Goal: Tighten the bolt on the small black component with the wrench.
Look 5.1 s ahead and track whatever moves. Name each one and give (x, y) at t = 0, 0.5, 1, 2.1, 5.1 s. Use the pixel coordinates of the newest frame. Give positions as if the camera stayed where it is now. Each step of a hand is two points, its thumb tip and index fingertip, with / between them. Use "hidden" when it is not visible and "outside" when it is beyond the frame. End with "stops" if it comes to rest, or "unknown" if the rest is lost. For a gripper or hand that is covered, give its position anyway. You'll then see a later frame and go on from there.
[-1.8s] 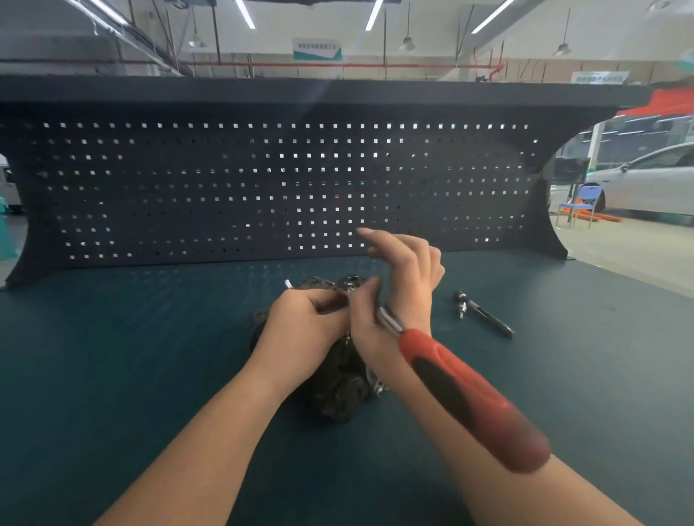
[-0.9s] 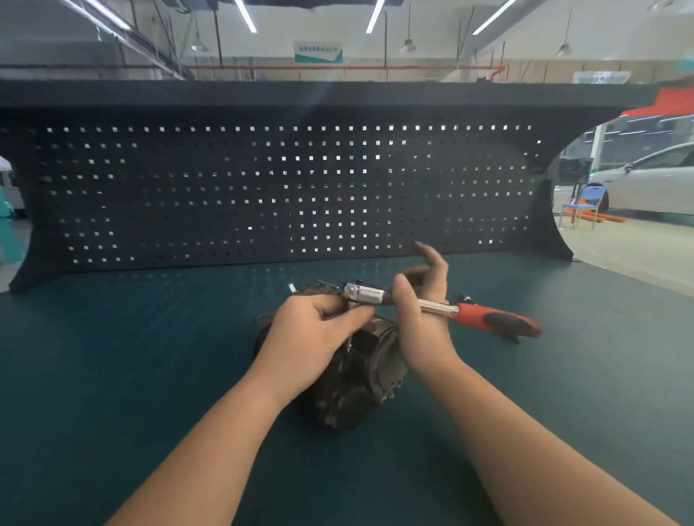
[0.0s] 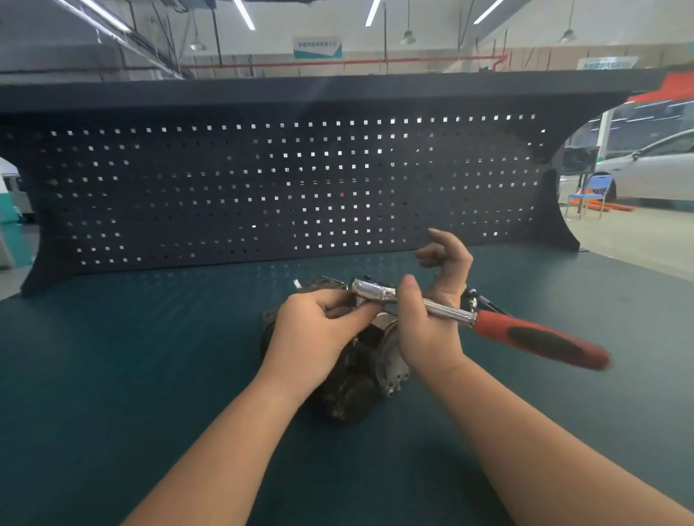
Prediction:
red-handled ratchet wrench: (484, 323) (472, 356) (366, 345) (460, 338) (425, 385)
left hand: (381, 306)/(387, 303) (382, 310)/(388, 317) (365, 296)/(361, 334) (373, 305)/(382, 312) (371, 305)/(380, 322)
right hand: (407, 280)/(424, 232) (384, 285)/(408, 245) (352, 291)/(334, 230) (395, 274)/(413, 243) (376, 291)/(359, 260)

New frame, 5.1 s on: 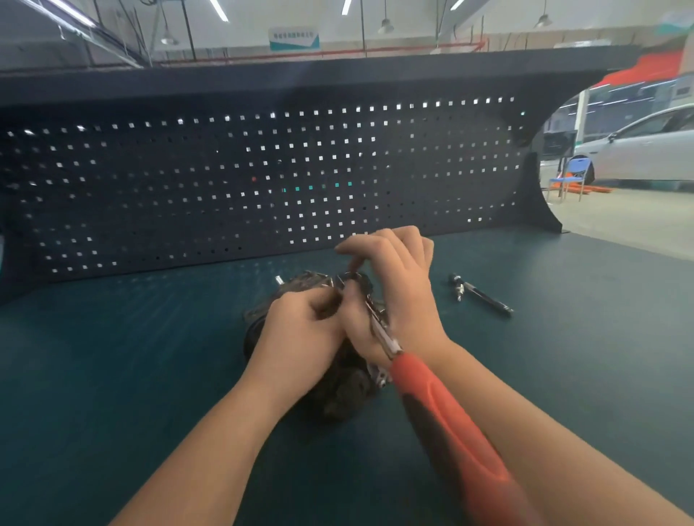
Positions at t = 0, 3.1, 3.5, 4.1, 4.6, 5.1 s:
red-handled ratchet wrench: (412, 375) (429, 338) (467, 286) (414, 356) (471, 298) (362, 328)
left hand: (353, 296)/(364, 312) (355, 296)/(360, 315) (357, 294)/(365, 302) (357, 300)/(359, 323) (359, 298)/(372, 296) (345, 291)/(345, 321)
right hand: (356, 281)/(338, 249) (359, 273)/(337, 225) (398, 266)/(389, 205) (362, 281)/(332, 238) (407, 268)/(392, 213) (334, 291)/(298, 256)

